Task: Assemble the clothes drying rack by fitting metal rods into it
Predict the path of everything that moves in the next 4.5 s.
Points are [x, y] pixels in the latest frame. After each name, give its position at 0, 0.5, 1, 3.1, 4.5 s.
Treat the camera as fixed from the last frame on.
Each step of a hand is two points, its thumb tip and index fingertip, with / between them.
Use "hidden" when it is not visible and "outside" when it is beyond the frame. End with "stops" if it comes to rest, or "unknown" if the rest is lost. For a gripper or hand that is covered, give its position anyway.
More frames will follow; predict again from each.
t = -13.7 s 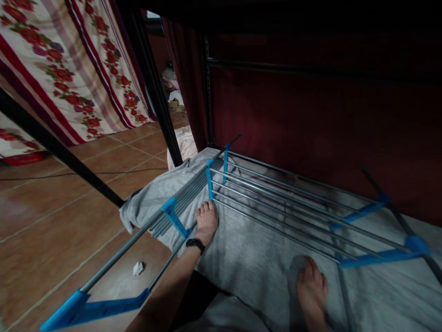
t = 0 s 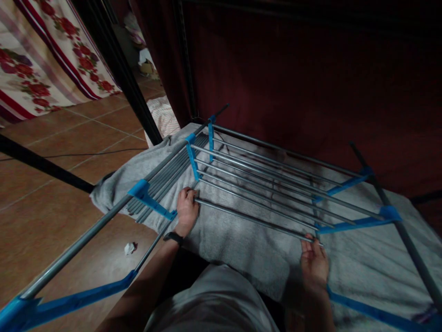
silver metal rod: [251, 219] [248, 219] [247, 217] [245, 225] [255, 203]
left hand: [192, 202]/[197, 193] [193, 202]/[198, 196] [194, 202]/[199, 197] [186, 194]/[185, 193] [202, 178]/[202, 176]

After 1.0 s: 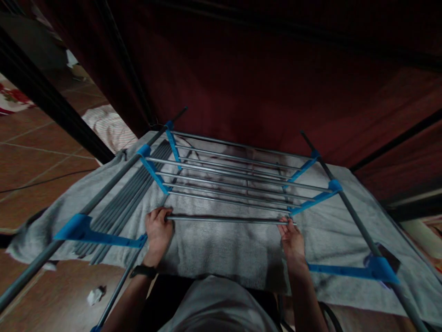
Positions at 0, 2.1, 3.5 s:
silver metal rod: [227, 219] [228, 228] [233, 204]
left hand: [167, 220]/[172, 212] [156, 213]/[155, 212] [172, 191]/[172, 188]

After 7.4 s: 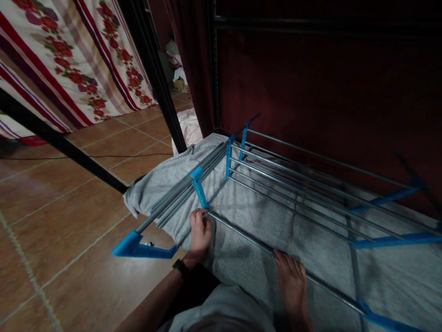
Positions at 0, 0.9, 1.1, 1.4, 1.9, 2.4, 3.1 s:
left hand: [207, 219]/[208, 213] [212, 209]/[209, 206] stops

